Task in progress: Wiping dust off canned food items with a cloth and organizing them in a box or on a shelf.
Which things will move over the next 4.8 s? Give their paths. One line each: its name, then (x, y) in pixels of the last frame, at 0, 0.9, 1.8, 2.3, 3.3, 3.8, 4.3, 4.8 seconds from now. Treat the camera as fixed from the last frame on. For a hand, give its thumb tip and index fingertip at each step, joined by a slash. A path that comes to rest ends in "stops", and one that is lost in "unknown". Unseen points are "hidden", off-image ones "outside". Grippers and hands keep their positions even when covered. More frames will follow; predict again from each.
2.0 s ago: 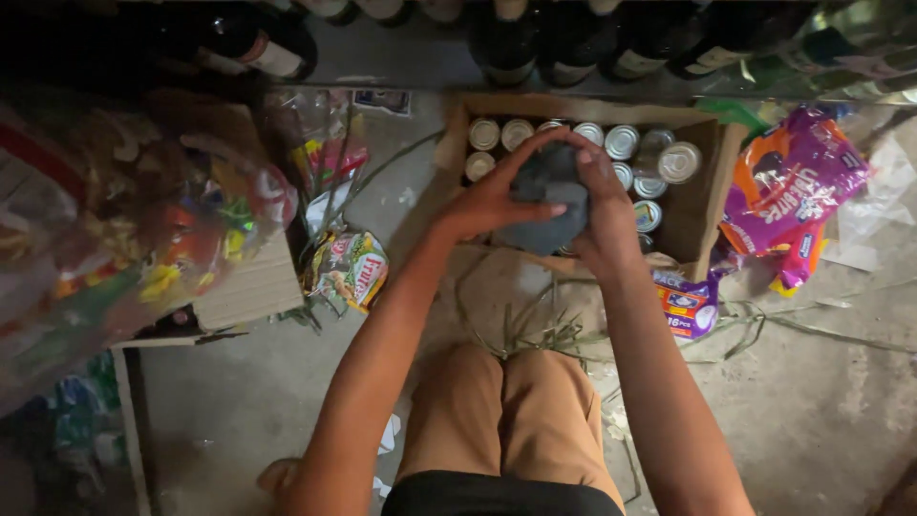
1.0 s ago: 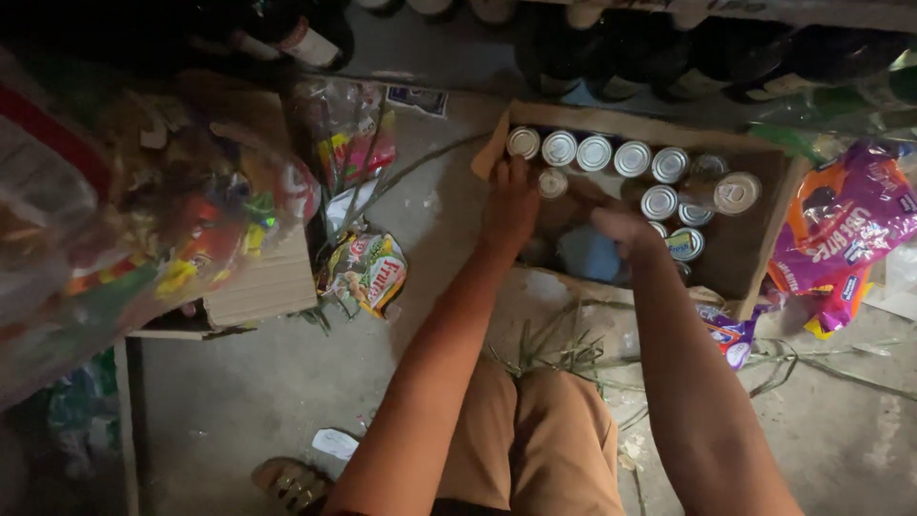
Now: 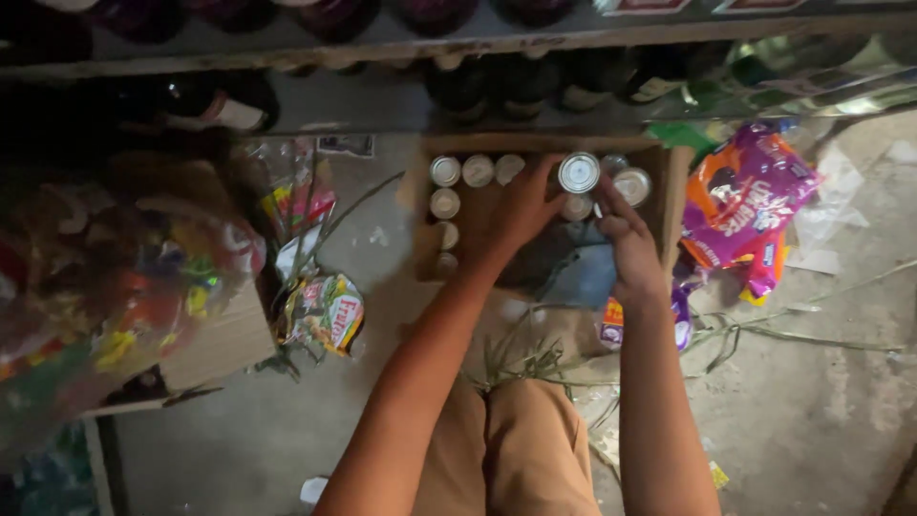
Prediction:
blue cloth: (576, 272) (539, 287) (516, 261) (515, 266) (599, 316) (498, 264) stops
small silver-topped can: (477, 171) (477, 171) (475, 177) (481, 185) (594, 232) (588, 225) stops
left hand: (570, 196)/(563, 156) (492, 213)/(492, 186) (461, 204)/(460, 161) (470, 204)/(478, 166) (563, 244)/(562, 218) (441, 223)/(442, 213) (438, 248)/(447, 219) (436, 241)/(436, 214)
right hand: (603, 226)/(598, 178) (537, 240)/(522, 213) (510, 216)/(503, 173) (515, 212)/(504, 190) (622, 273)/(615, 235) (482, 209)/(467, 205) (475, 212)/(471, 214) (490, 205)/(475, 212)

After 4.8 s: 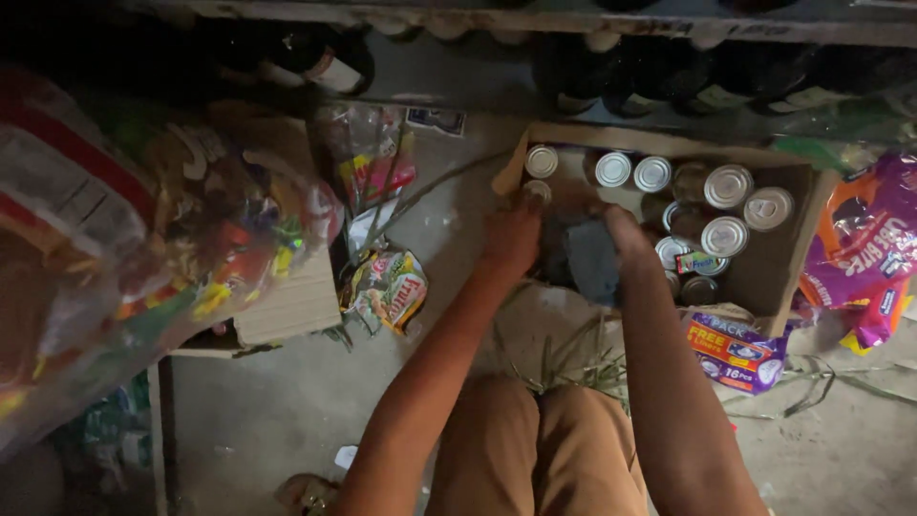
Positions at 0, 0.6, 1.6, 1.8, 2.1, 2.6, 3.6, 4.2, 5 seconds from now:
blue cloth: (587, 257) (586, 252) (752, 350) (760, 349) (765, 353) (636, 305) (608, 240) (656, 319) (814, 386)
small silver-topped can: (536, 193) (540, 186) (761, 206) (768, 210) (780, 230) stops
can with red-orange label: (540, 162) (540, 162) (540, 162) (540, 162) (540, 162) (540, 162) (573, 170) (638, 180) (826, 232)
left hand: (528, 228)/(533, 199) (542, 183)/(536, 172) (756, 236)/(771, 173) (761, 236)/(776, 180) (751, 250)/(742, 194) (578, 225)/(580, 197) (566, 199)/(585, 173) (625, 215)/(621, 151) (814, 264)/(849, 183)
right hand: (595, 198)/(575, 204) (599, 203)/(577, 203) (795, 310)/(797, 229) (803, 303)/(804, 233) (827, 302)/(825, 256) (649, 257)/(624, 210) (611, 192)/(595, 180) (689, 266)/(703, 179) (859, 348)/(908, 247)

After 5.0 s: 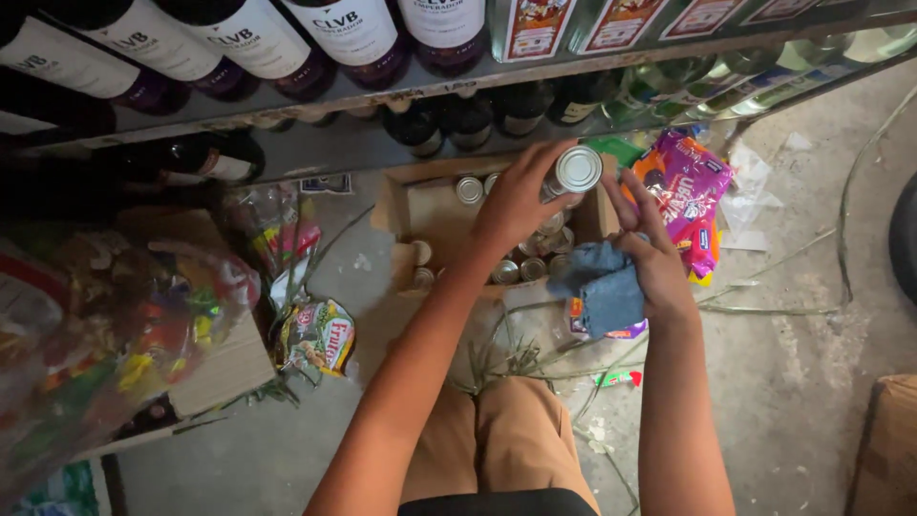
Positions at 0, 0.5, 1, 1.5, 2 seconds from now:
blue cloth: (605, 287) (604, 288) (598, 314) (492, 431) (483, 488)
can with red-orange label: (572, 173) (577, 174) (516, 246) (464, 271) (454, 274)
left hand: (578, 199)/(572, 137) (583, 203)/(563, 146) (485, 213)/(527, 193) (410, 238)/(458, 201) (416, 250)/(450, 234)
right hand: (618, 249)/(627, 171) (628, 249)/(632, 175) (605, 284)/(602, 243) (487, 378)/(458, 360) (481, 420)/(443, 412)

